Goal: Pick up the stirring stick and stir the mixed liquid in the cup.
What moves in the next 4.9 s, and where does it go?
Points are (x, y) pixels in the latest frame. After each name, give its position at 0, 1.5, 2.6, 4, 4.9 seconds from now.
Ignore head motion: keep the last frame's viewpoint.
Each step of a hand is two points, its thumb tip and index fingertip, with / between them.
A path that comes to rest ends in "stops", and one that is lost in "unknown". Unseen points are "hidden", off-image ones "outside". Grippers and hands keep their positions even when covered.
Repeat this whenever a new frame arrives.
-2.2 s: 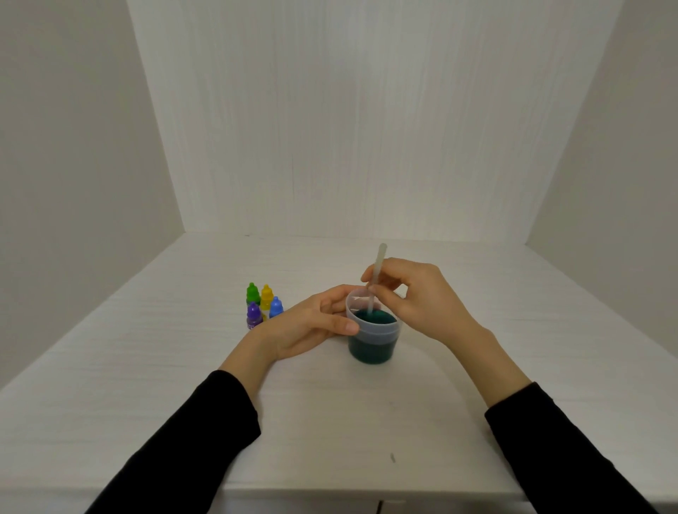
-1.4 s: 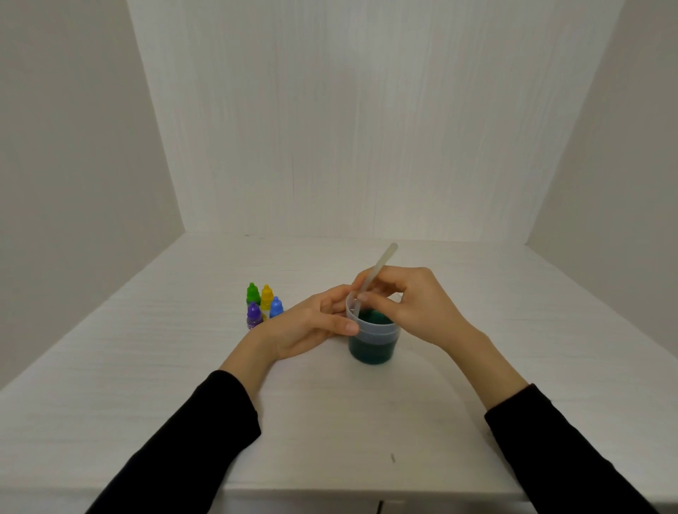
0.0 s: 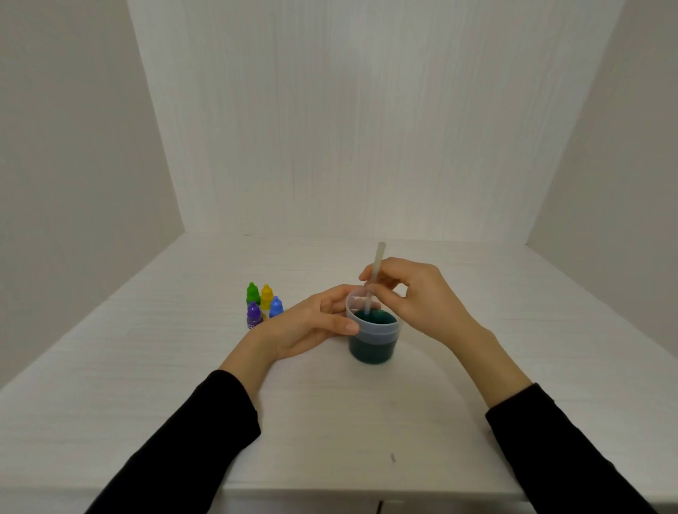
right hand: (369, 284)/(360, 279) (373, 303)/(364, 303) (380, 299)/(371, 301) (359, 301)/(352, 298) (374, 303)/(359, 306)

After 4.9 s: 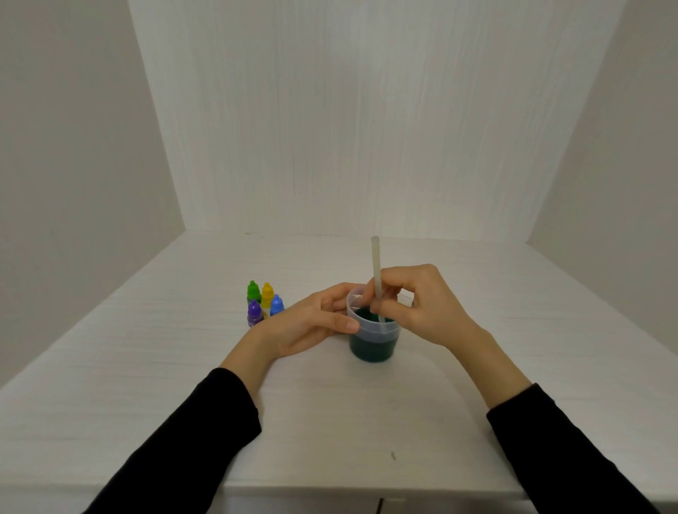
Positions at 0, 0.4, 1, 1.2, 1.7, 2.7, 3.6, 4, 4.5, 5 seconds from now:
right hand: (374, 301)/(359, 304) (358, 290)/(349, 284) (379, 301)/(369, 304) (370, 306)/(356, 306) (365, 284)/(355, 283) (366, 284)/(354, 281) (361, 288)/(351, 282) (377, 288)/(365, 289) (357, 293)/(350, 286) (378, 287)/(366, 286)

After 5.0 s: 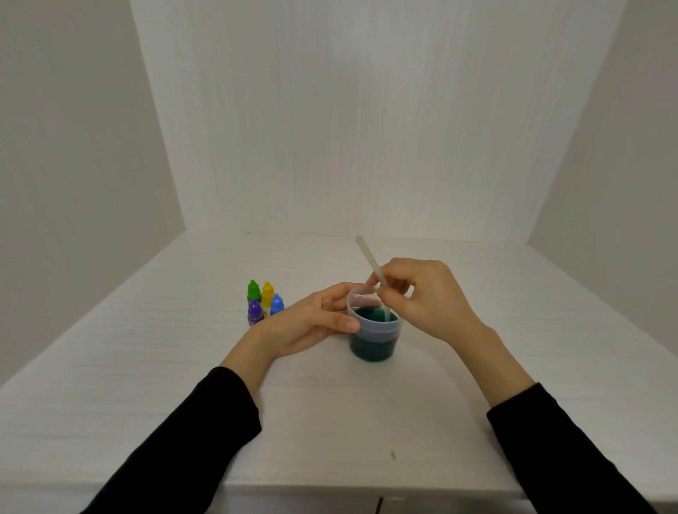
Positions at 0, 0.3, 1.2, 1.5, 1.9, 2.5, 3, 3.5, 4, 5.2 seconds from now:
right hand: (378, 286)/(366, 286) (362, 298)/(357, 295) (378, 291)/(365, 293) (357, 293)/(353, 289) (376, 279)/(365, 277) (358, 296)/(351, 290) (374, 281)/(363, 279) (357, 297)/(353, 293) (372, 281)/(361, 280) (366, 291)/(359, 293)

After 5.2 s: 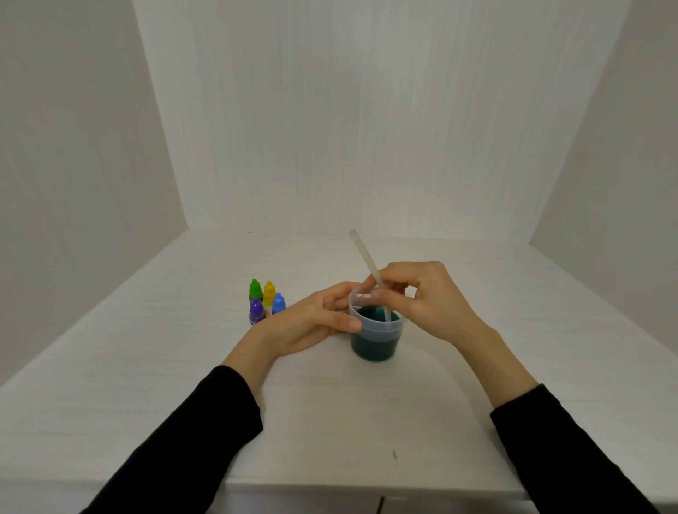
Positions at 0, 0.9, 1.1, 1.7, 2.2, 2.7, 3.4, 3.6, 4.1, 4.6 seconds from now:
right hand: (368, 291)/(360, 292) (373, 283)/(365, 285) (366, 296)/(358, 296) (367, 279)/(358, 275) (363, 294)/(356, 295) (359, 285)/(351, 280) (364, 293)/(357, 294) (359, 290)/(354, 284) (372, 280)/(367, 283) (361, 290)/(356, 285)

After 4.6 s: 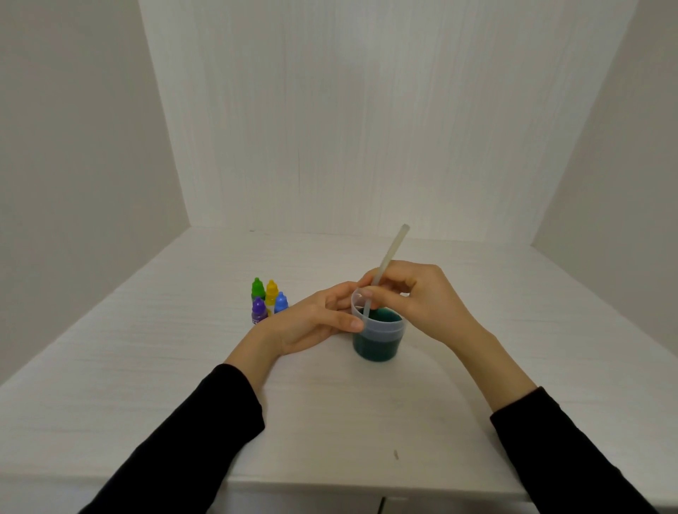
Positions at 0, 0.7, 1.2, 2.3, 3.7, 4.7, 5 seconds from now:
right hand: (364, 290)/(358, 285) (371, 288)/(364, 291) (364, 287)/(357, 286) (364, 285)/(358, 285) (380, 276)/(371, 277) (376, 277)/(368, 278) (381, 284)/(376, 288)

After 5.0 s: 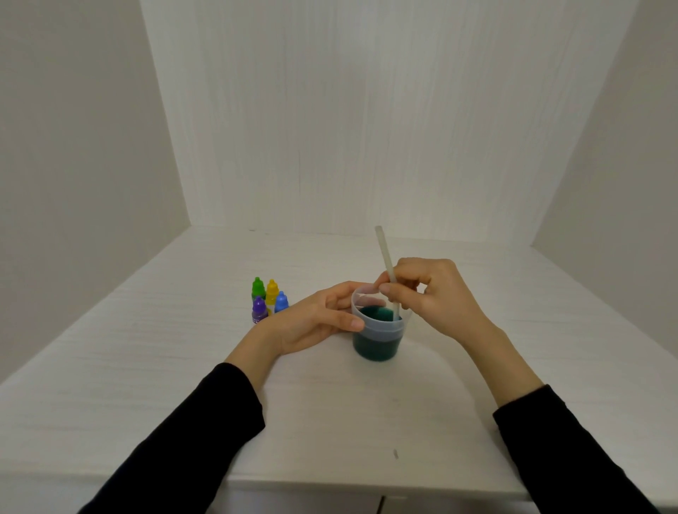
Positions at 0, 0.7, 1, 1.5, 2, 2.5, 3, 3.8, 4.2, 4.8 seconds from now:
translucent stirring stick: (391, 273) (382, 279) (388, 273) (378, 278) (404, 257) (399, 263) (401, 269) (415, 250) (426, 243) (391, 271)
clear plastic cup of green liquid: (379, 326) (378, 327) (379, 327) (378, 327) (374, 307) (369, 291) (371, 295) (371, 302) (368, 310) (377, 324)
left hand: (365, 325)/(380, 293) (363, 325)/(379, 291) (365, 326)/(380, 293) (365, 328)/(380, 286) (369, 330)/(369, 277) (365, 320)/(362, 263) (368, 324)/(365, 269) (370, 319)/(365, 270) (362, 309)/(366, 282) (369, 334)/(376, 295)
right hand: (381, 284)/(376, 288) (372, 281)/(364, 282) (377, 284)/(372, 289) (368, 281)/(360, 281) (388, 258)/(385, 258) (390, 258)/(380, 264) (382, 270)/(374, 285) (407, 243)/(399, 236) (418, 231)/(406, 244) (375, 270)/(373, 278)

